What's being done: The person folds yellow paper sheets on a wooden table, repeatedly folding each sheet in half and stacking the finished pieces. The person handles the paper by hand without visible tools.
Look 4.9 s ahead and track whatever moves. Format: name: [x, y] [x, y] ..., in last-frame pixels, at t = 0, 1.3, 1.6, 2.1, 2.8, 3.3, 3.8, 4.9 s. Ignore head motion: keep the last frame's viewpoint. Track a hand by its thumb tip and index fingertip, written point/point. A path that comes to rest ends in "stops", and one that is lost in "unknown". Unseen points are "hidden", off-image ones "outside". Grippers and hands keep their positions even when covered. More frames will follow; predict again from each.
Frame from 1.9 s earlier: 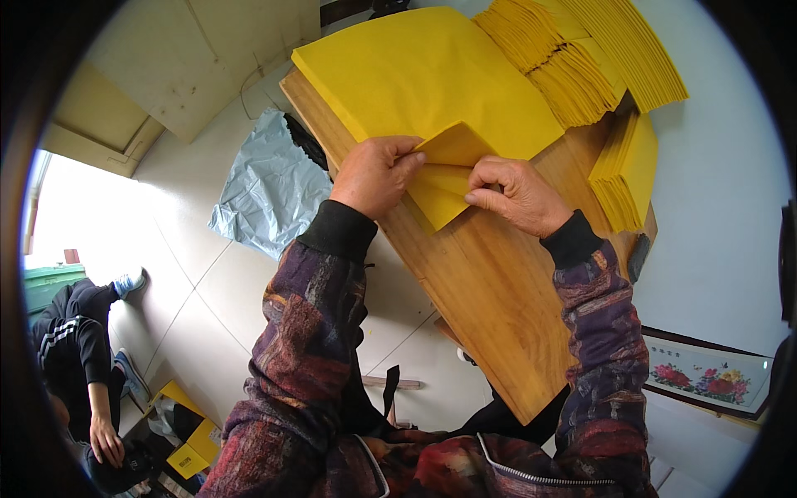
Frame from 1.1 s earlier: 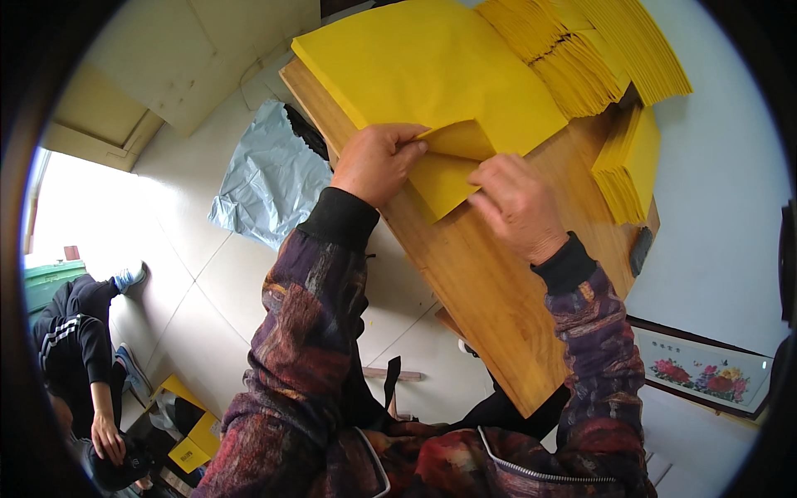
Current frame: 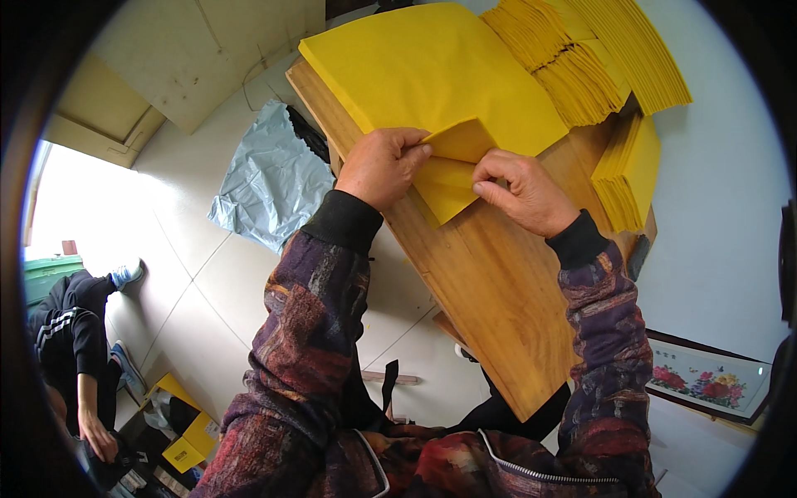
bunch of yellow paper sheets: [432, 81] [433, 80] [432, 79] [458, 80] [443, 76] [436, 77] stops
left hand: [428, 148]/[425, 140] [429, 148]/[425, 141] [428, 148]/[425, 141] [415, 147]/[409, 146] [413, 151]/[410, 149] [423, 145]/[418, 141] stops
right hand: [481, 188]/[485, 186] [476, 204]/[473, 191] [478, 195]/[481, 191] [516, 233]/[524, 238] [632, 255]/[631, 261] [507, 223]/[509, 208] [474, 202]/[470, 189] [480, 165]/[485, 167]

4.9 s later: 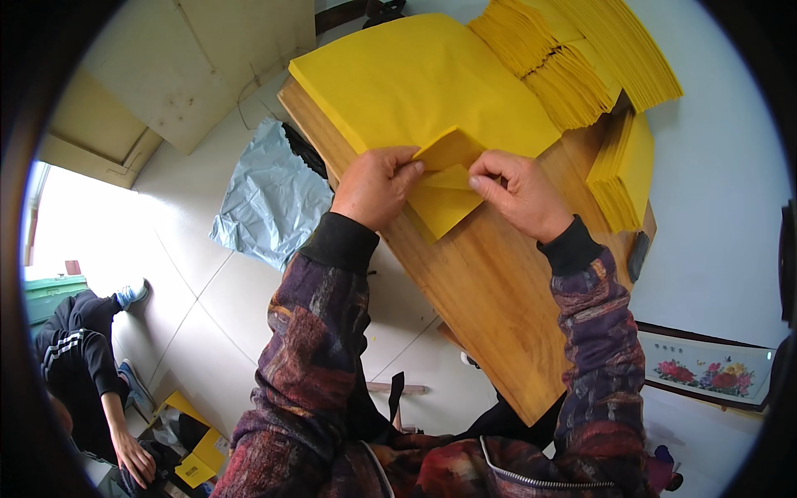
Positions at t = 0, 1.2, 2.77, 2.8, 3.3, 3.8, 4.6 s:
right hand: [475, 182]/[480, 183] [470, 214]/[469, 209] [474, 194]/[479, 182] [472, 203]/[474, 191] [471, 206]/[475, 201] [473, 189]/[481, 189] [458, 175]/[470, 170]

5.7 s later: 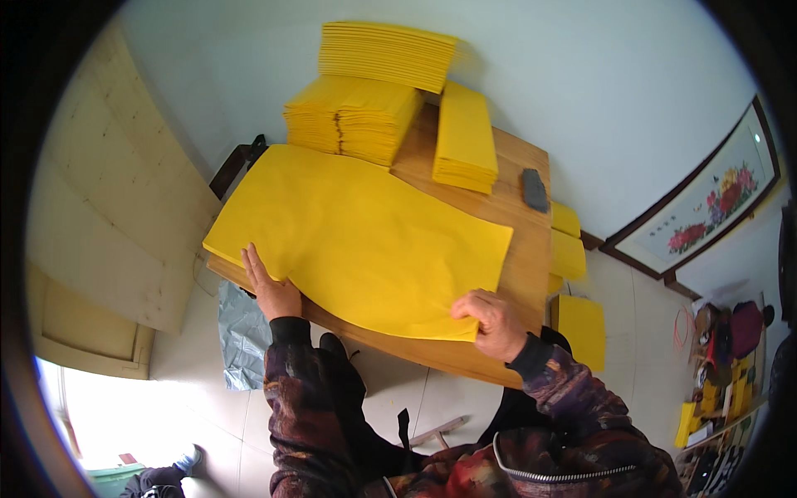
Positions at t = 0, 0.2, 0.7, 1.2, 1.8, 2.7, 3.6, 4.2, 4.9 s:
bunch of yellow paper sheets: [392, 255] [452, 279] [460, 284] [458, 285] [456, 287] [468, 281] [468, 281] [468, 281] [475, 274]
left hand: [284, 271]/[249, 245] [284, 277]/[255, 247] [418, 369]/[426, 326] [418, 361]/[428, 330] [400, 355]/[420, 325] [366, 337]/[366, 328] [353, 327]/[364, 326] [343, 311]/[349, 309] [433, 356]/[454, 326]
right hand: [460, 320]/[463, 316] [493, 347]/[496, 344] [514, 346]/[508, 345] [535, 336]/[526, 336] [534, 336]/[535, 323] [525, 288]/[517, 290] [540, 285]/[530, 282] [545, 294]/[537, 290] [500, 361]/[510, 331]

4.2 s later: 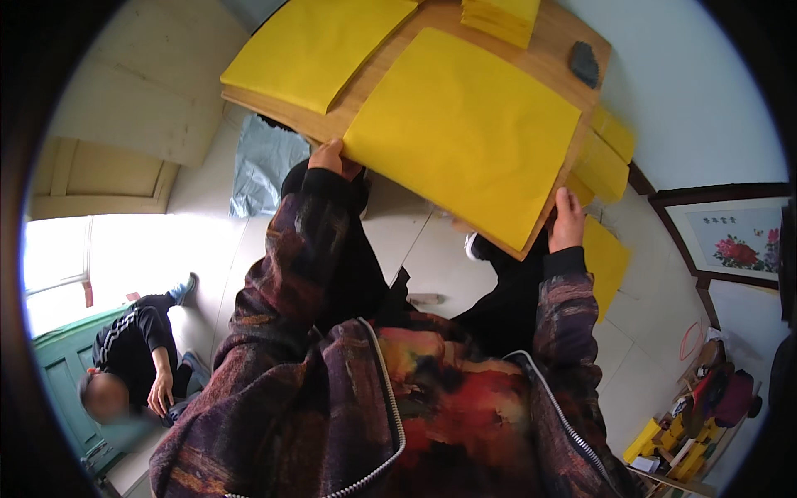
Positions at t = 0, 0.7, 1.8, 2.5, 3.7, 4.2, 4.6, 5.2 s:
bunch of yellow paper sheets: [464, 131] [469, 120] [472, 122] [468, 125] [463, 133] [469, 137] [471, 148] [454, 171]
left hand: [334, 138]/[343, 138] [408, 203]/[437, 174] [407, 182]/[416, 172] [398, 180]/[417, 171] [428, 205]/[428, 183] [429, 204]/[426, 180] [419, 203]/[421, 181] [414, 204]/[425, 178]
right hand: [562, 191]/[556, 185] [478, 236]/[498, 203] [465, 217]/[469, 202] [469, 216]/[469, 204] [443, 213]/[460, 197] [448, 210]/[458, 192] [459, 215]/[464, 188] [464, 226]/[468, 201]

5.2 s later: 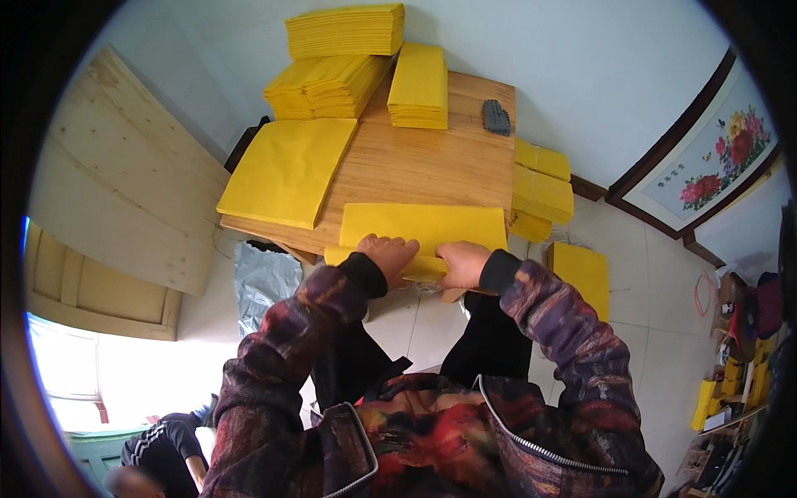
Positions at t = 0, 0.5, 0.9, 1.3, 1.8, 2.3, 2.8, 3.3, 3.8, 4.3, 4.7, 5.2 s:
bunch of yellow paper sheets: [421, 247] [408, 298] [399, 327] [390, 336] [382, 325] [378, 326] [380, 331] [378, 325] [366, 299] [347, 311] [347, 323] [355, 313]
left hand: [400, 284]/[402, 261] [386, 307]/[389, 279] [383, 326]/[392, 296] [375, 330]/[375, 303] [370, 347]/[369, 319] [369, 347]/[366, 325] [365, 346]/[367, 320] [363, 342]/[365, 320] [346, 320]/[340, 298] [358, 340]/[363, 306] [349, 333]/[356, 309] [370, 325]/[370, 308]
right hand: [443, 287]/[441, 268] [435, 325]/[429, 298] [427, 341]/[420, 320] [418, 353]/[409, 330] [417, 335]/[407, 303] [420, 335]/[419, 306] [422, 347]/[417, 326] [419, 362]/[413, 340] [425, 348]/[428, 325] [413, 371]/[412, 353] [406, 380]/[399, 362] [400, 330]/[412, 325]

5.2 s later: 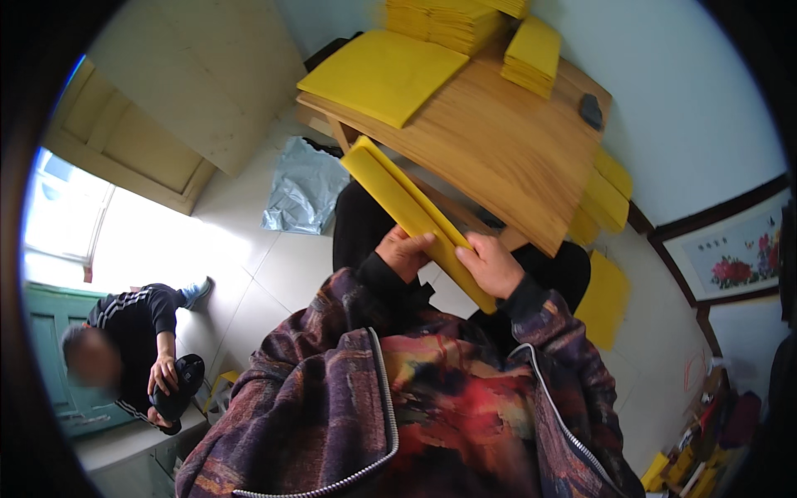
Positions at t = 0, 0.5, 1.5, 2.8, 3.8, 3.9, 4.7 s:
bunch of yellow paper sheets: [417, 220] [475, 200] [494, 169] [507, 156] [502, 153] [502, 152] [494, 151]
left hand: [428, 237]/[433, 222] [471, 206]/[485, 199] [479, 220]/[492, 194] [463, 231]/[491, 201] [464, 231]/[491, 203] [464, 230]/[492, 203] [469, 226]/[493, 207]
right hand: [457, 252]/[467, 254] [503, 220]/[506, 222] [542, 122]/[539, 120] [552, 202]/[556, 192] [528, 162]/[531, 144] [524, 159]/[527, 138] [520, 129]/[527, 111]

